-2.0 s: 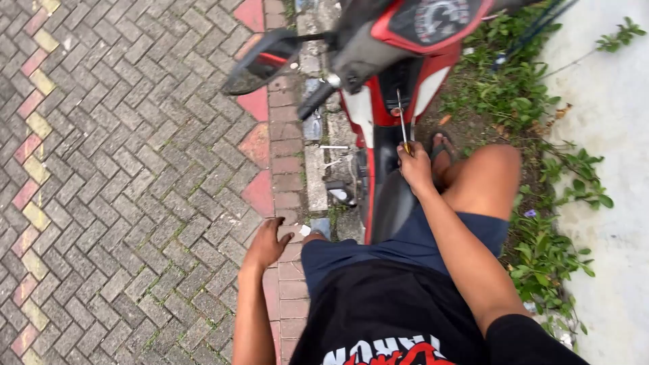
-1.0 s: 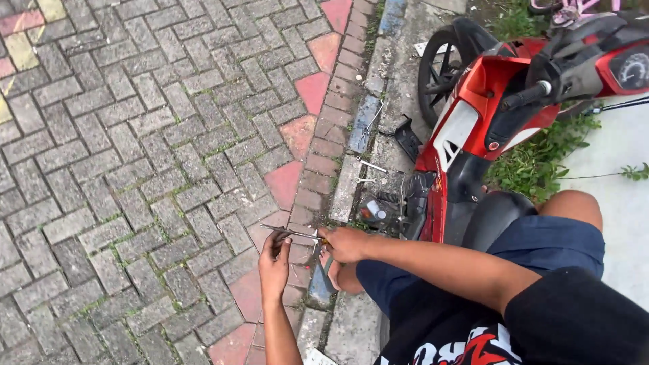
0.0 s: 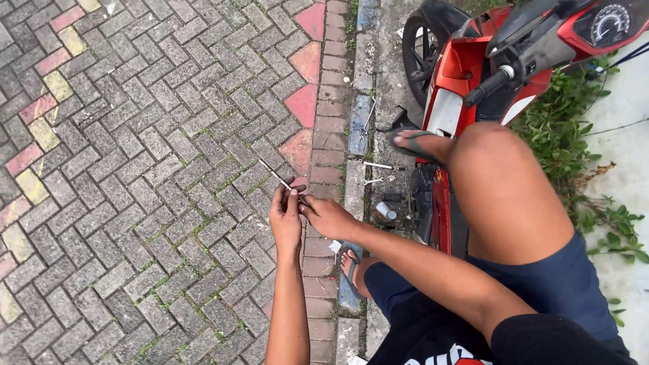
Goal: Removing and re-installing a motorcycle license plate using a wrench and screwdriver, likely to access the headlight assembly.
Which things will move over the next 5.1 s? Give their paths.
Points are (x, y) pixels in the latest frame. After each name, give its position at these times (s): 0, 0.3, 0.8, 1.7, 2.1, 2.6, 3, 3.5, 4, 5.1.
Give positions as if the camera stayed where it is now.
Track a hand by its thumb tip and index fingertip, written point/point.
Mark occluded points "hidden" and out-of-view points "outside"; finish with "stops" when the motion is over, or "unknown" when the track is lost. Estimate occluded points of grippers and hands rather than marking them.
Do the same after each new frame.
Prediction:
yellow-handled screwdriver: (285, 184) (308, 114) (391, 61) outside outside (207, 13) (173, 21) outside (253, 89) outside
left hand: (292, 191)/(291, 177) (317, 138)/(318, 133) (314, 65)/(312, 55) outside outside (223, 12)/(223, 15) (176, 19)/(172, 23) outside outside outside
right hand: (301, 208)/(306, 214) (315, 144)/(317, 150) (383, 64)/(388, 73) outside outside (181, 31)/(192, 36) (165, 40)/(171, 43) outside (258, 88)/(244, 83) outside

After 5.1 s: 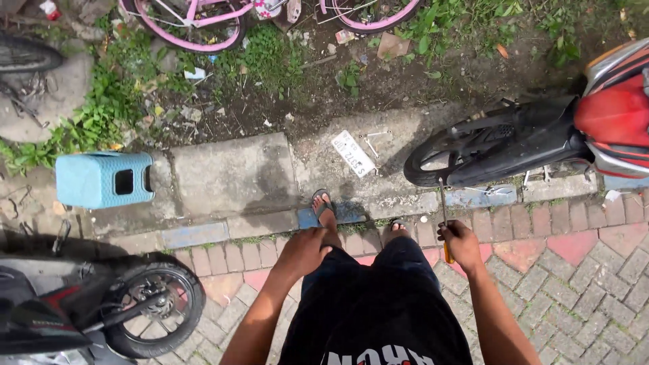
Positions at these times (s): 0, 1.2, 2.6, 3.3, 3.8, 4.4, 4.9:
yellow-handled screwdriver: (445, 225) (559, 325) hidden (404, 150) stops
white license plate: (353, 153) (353, 153) (353, 153) (355, 147) (354, 150) (362, 146) (337, 171)
left hand: (330, 247)/(325, 232) (493, 303)/(483, 278) (348, 160)/(344, 162) (339, 161)/(338, 158) (337, 160)/(334, 157) (346, 163)/(349, 166) (336, 166)/(336, 171)
right hand: (442, 228)/(440, 228) (565, 337)/(560, 336) (387, 173)/(388, 176) (365, 161)/(375, 154) (366, 162)/(371, 161) (375, 161)/(375, 161) (373, 177)/(378, 182)

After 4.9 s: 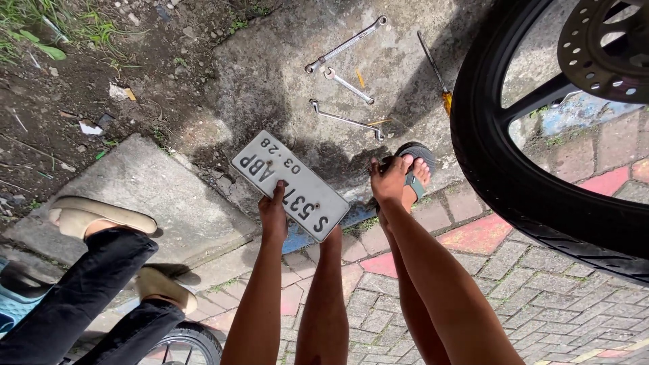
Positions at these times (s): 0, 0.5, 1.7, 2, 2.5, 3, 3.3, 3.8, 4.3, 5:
white license plate: (291, 186) (297, 181) (289, 181) (296, 208) outside hidden hidden hidden hidden hidden
short silver wrench: (349, 85) (349, 85) (347, 92) (364, 135) hidden hidden hidden hidden hidden hidden
left hand: (281, 183)/(288, 189) (288, 180)/(292, 188) (276, 186)/(281, 193) (283, 198)/(291, 205) outside unknown
right hand: (373, 160)/(386, 162) (366, 170)/(369, 165) (357, 108)/(366, 99) (357, 151)/(362, 154) unknown

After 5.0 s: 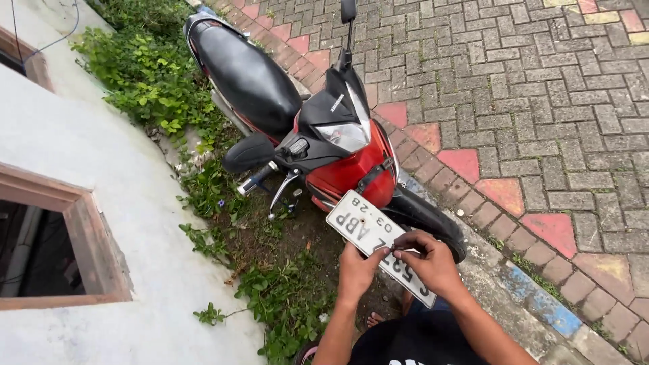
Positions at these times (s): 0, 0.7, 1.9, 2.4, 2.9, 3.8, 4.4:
white license plate: (381, 246) (427, 201) (463, 204) (442, 195) (425, 186) (459, 195) (466, 178)
left hand: (387, 250)/(374, 236) (415, 180)/(409, 151) (455, 209)/(467, 201) (439, 194)/(446, 190) (423, 180)/(424, 180) (455, 191)/(455, 189) (466, 173)/(466, 171)
right hand: (395, 253)/(397, 246) (437, 200)/(439, 192) (480, 209)/(487, 206) (458, 184)/(458, 189) (439, 174)/(439, 164) (482, 181)/(480, 181) (481, 167)/(476, 171)

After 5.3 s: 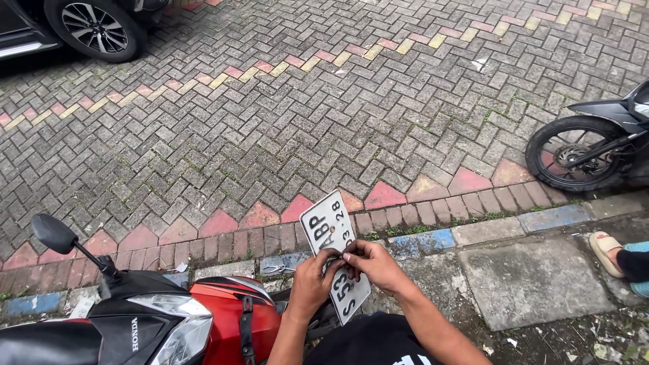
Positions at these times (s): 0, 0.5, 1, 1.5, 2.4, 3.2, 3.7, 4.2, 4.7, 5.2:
white license plate: (336, 257) (330, 263) (334, 267) (334, 262) (337, 264) (335, 263) (315, 258) (307, 259) (309, 259) (312, 263)
small metal bolt: hidden hidden (340, 262) (340, 257) (341, 259) (343, 259) (324, 256) (314, 255) (315, 254) (318, 261)
left hand: (341, 263)/(337, 252) (334, 269)/(333, 258) (337, 271)/(335, 263) (336, 265)/(334, 257) (338, 266)/(336, 259) (338, 266)/(336, 261) (319, 259)/(318, 257) (311, 259)/(311, 256) (312, 258)/(312, 257) (314, 265)/(314, 263)
right hand: (344, 257)/(343, 257) (340, 260)/(338, 258) (342, 258)/(341, 257) (345, 252)/(344, 252) (343, 263)/(343, 252) (346, 251)/(345, 253) (333, 246)/(330, 244) (323, 256)/(317, 248) stops

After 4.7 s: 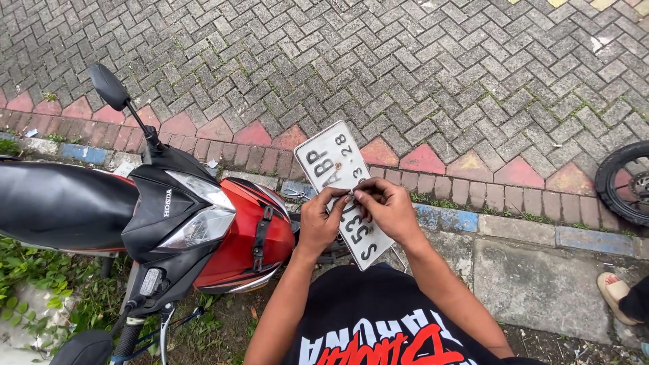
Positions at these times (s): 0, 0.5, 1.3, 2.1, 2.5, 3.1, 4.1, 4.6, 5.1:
white license plate: (345, 195) (346, 200) (342, 201) (330, 205) (326, 206) stops
small metal bolt: (352, 192) (352, 200) (350, 200) (337, 201) (333, 202) stops
left hand: (348, 195)/(348, 194) (348, 202)/(349, 200) (345, 203)/(345, 201) (333, 202)/(334, 200) (326, 202)/(327, 202) stops
right hand: (358, 196)/(356, 191) (359, 195)/(355, 193) (358, 193)/(356, 191) (342, 197)/(341, 189) (339, 201)/(337, 194) (338, 200)/(336, 191) (339, 203)/(339, 193) (336, 207)/(337, 194) (340, 202)/(338, 196)

